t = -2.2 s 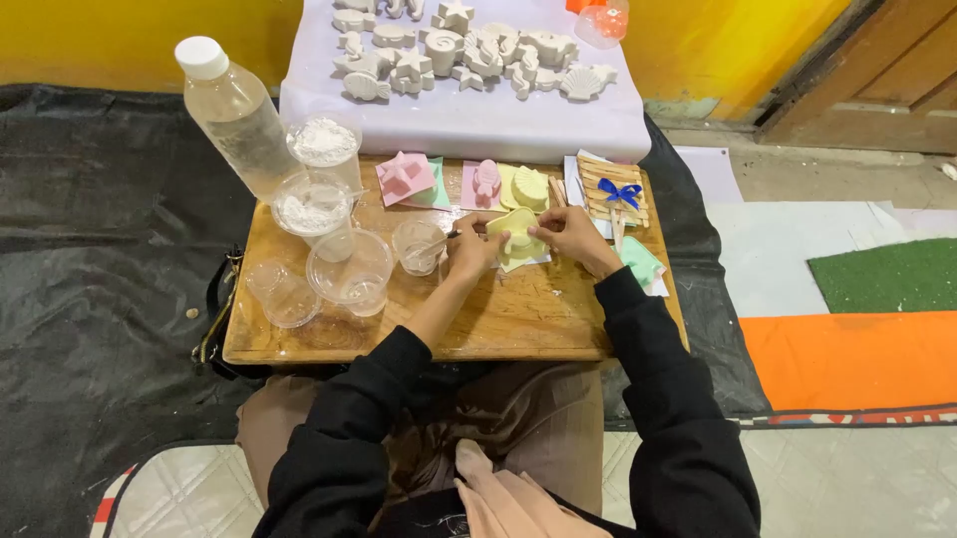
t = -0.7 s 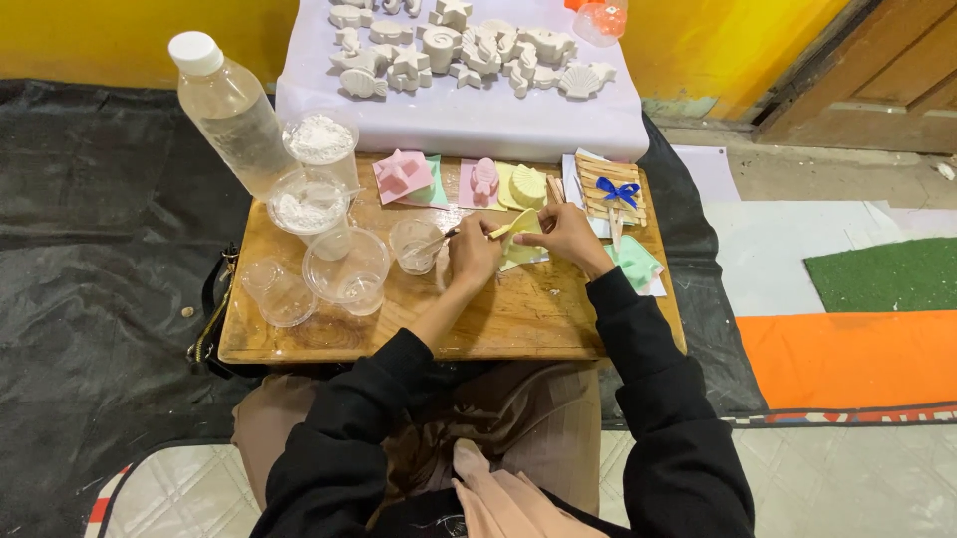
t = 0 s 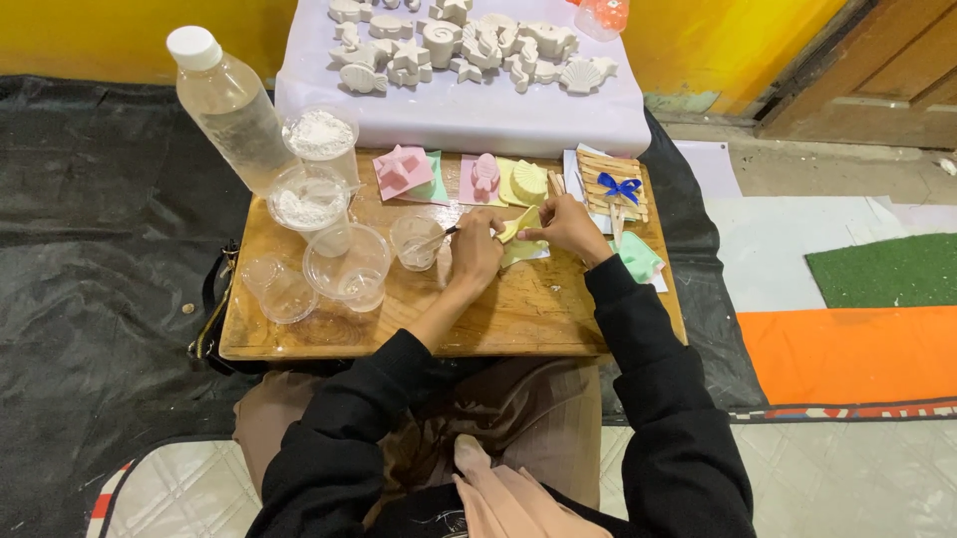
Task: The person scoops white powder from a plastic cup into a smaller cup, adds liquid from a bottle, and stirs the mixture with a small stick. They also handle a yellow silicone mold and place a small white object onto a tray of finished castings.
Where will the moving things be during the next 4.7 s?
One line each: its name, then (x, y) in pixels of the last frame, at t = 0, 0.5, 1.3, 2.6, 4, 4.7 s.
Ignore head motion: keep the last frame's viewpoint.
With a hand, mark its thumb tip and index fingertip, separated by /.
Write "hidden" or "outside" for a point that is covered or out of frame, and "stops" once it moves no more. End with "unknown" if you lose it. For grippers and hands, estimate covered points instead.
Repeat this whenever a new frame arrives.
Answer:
left hand: (500, 243)/(503, 237) (504, 248)/(506, 242) (506, 254)/(510, 248) (514, 260)/(504, 242) (510, 243)/(505, 237) (515, 231)/(504, 223)
right hand: (521, 238)/(540, 231) (523, 237)/(541, 232) (520, 238)/(533, 221) (519, 237)/(539, 236) (524, 235)/(527, 214) (535, 218)/(536, 213)

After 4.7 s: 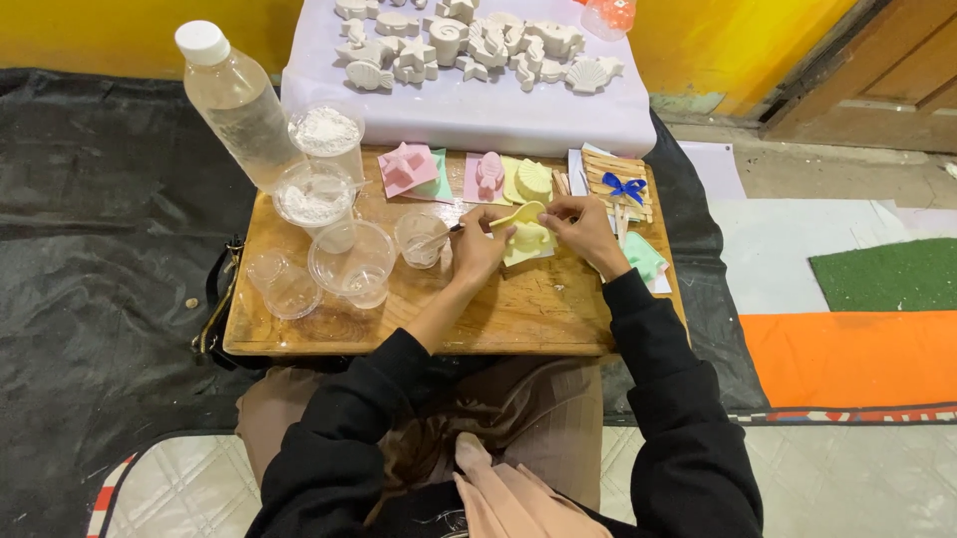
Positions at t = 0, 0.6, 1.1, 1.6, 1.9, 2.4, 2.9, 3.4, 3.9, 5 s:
yellow silicone seahorse mold: (525, 233) (528, 224) (528, 220) (526, 222) (524, 226) (531, 227) (530, 223) (532, 221) (531, 223) (579, 244)
left hand: (519, 233)/(508, 225) (513, 211)/(491, 195) (507, 220)/(501, 198) (511, 224)/(486, 197) (509, 233)/(487, 207) (506, 239)/(495, 209) (501, 235)/(488, 214) (511, 223)/(489, 214) (498, 233)/(492, 222) (527, 252)/(521, 225)
right hand: (539, 220)/(540, 215) (542, 207)/(544, 202) (544, 202)/(546, 197) (540, 209)/(540, 201) (542, 212)/(541, 204) (541, 211)/(540, 199) (539, 208)/(537, 193) (544, 215)/(544, 199) (541, 221)/(543, 191) (597, 246)/(601, 251)

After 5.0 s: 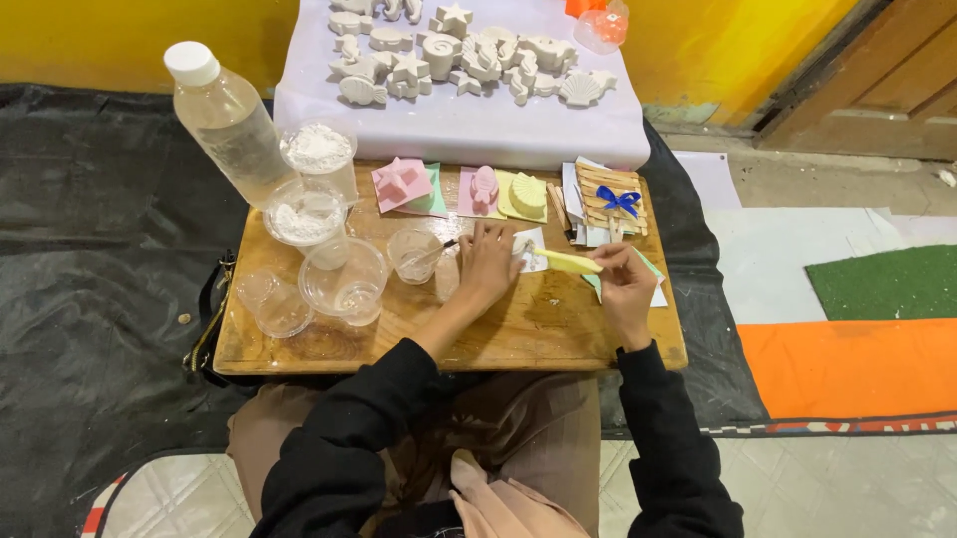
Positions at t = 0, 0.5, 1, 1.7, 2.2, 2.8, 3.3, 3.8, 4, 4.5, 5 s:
yellow silicone seahorse mold: (568, 262) (566, 290) stops
small white plaster seahorse casting: (523, 250) (523, 250) (523, 250) (516, 241) (513, 241) (511, 253) (513, 249) (515, 240) (515, 212) (462, 90) (445, 100)
left hand: (523, 263)/(516, 235) (513, 267)/(507, 240) (508, 260)/(512, 242) (522, 246)/(497, 230) (522, 253)/(501, 230) (521, 268)/(497, 232) (514, 258)/(500, 242) (511, 248)/(499, 240) (504, 225)/(497, 221) (517, 244)/(517, 229) (516, 245)/(515, 231)
right hand: (592, 257)/(595, 263) (594, 293)/(589, 303) (529, 262)/(525, 226) (516, 259)/(528, 243) (513, 267)/(524, 232) (515, 248)/(514, 241) (516, 246)/(517, 239) (516, 235)/(518, 229) (520, 194)/(520, 194) (461, 80)/(470, 82) (444, 89)/(460, 89)

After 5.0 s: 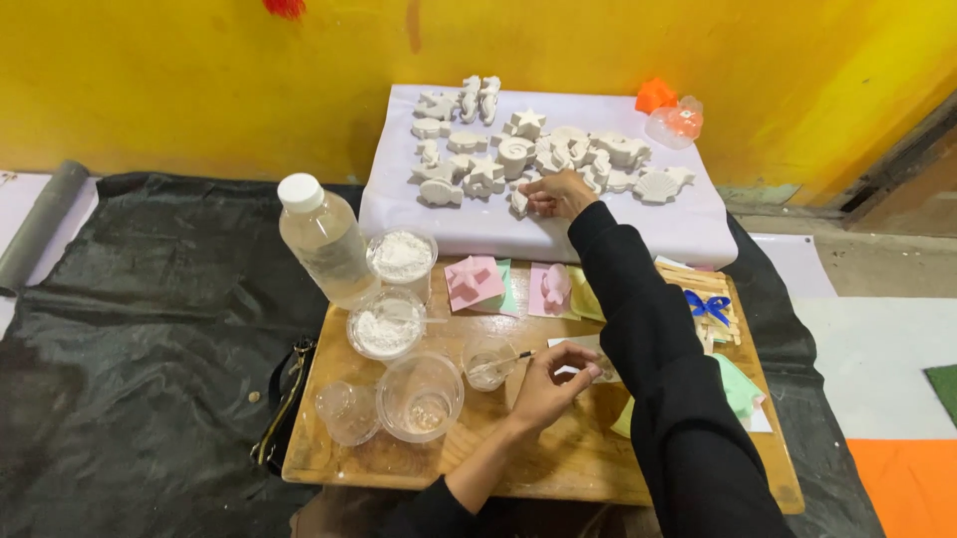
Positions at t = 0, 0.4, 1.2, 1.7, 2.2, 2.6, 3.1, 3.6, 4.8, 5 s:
yellow silicone seahorse mold: (625, 418) (625, 418) (625, 418) (625, 418) (625, 418) (625, 418) (625, 418) (625, 418) (645, 432) (640, 437)
plaster-stained white paper card: (583, 356) (583, 356) (583, 356) (583, 356) (583, 356) (594, 358) (600, 355) (617, 435) (903, 537) (868, 517)
left hand: (602, 370)/(600, 353) (599, 370)/(600, 353) (589, 361)/(587, 349) (589, 361)/(584, 347) (577, 395)/(574, 381) (564, 406)/(562, 389) (577, 403)/(570, 370) (584, 439)/(586, 423) (611, 425)/(615, 408) (607, 446)/(613, 422)
right hand: (520, 192)/(534, 189) (520, 195)/(537, 188) (525, 192)/(543, 186) (553, 198)/(570, 190) (633, 344)/(631, 339) (620, 354)/(622, 340) (628, 349)/(630, 337) (650, 442)/(648, 428) outside outside

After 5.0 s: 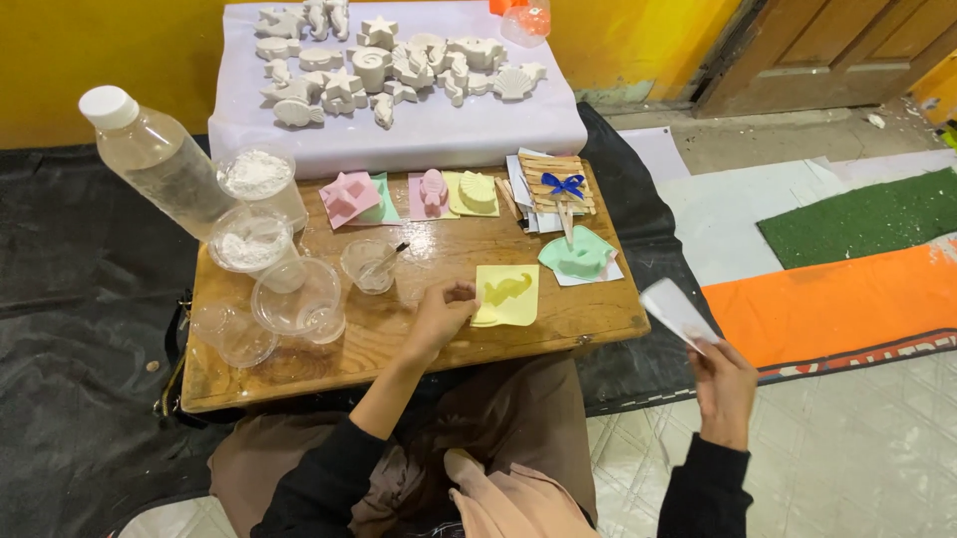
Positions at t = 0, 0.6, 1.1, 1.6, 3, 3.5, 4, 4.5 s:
yellow silicone seahorse mold: (505, 296) (507, 322) (506, 310) (520, 308) (621, 238) (579, 148) (534, 119) (504, 108)
plaster-stained white paper card: (680, 315) (519, 299) (507, 303) (523, 298) (631, 223) (590, 124) (554, 102) (549, 115)
left hand: (479, 309)/(483, 290) (477, 309)/(486, 276) (484, 306)/(477, 281) (493, 292)/(488, 280) (604, 220)/(594, 216) (560, 117)/(551, 120) (512, 105)/(509, 105) (485, 120)/(481, 110)
right hand: (697, 340)/(704, 338) (543, 305)/(548, 291) (532, 304)/(536, 286) (541, 298)/(548, 298) (649, 225)/(658, 222) (612, 124)/(619, 118) (574, 100)/(580, 96) (570, 109)/(578, 104)

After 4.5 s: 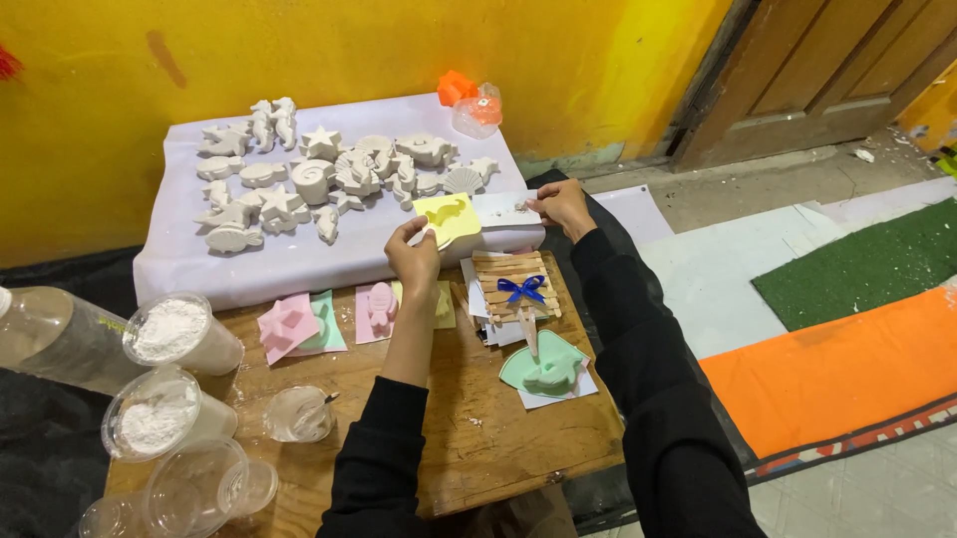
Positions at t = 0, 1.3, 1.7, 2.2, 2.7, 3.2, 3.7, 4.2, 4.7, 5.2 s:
yellow silicone seahorse mold: (447, 218) (478, 212) (507, 263) (471, 418) (489, 419) (338, 320) (334, 337) stops
clean white paper card: hidden hidden hidden hidden hidden hidden hidden hidden (481, 328) (398, 469)
left hand: (428, 233)/(422, 221) (452, 224)/(451, 212) (484, 265)/(482, 248) (434, 428)/(423, 393) (344, 520)/(346, 518) (312, 536)/(313, 529) (335, 519)/(337, 514) (311, 511)/(311, 518) (320, 510)/(318, 516) (376, 475)/(366, 467)
right hand: (527, 202)/(536, 196) (535, 188)/(540, 184) (522, 244)/(527, 226) (512, 401)/(518, 395) (525, 410)/(537, 400) (365, 331)/(356, 327) (436, 342)/(444, 337) (500, 338)/(510, 341) (528, 358)/(529, 364) (451, 457)/(448, 463)

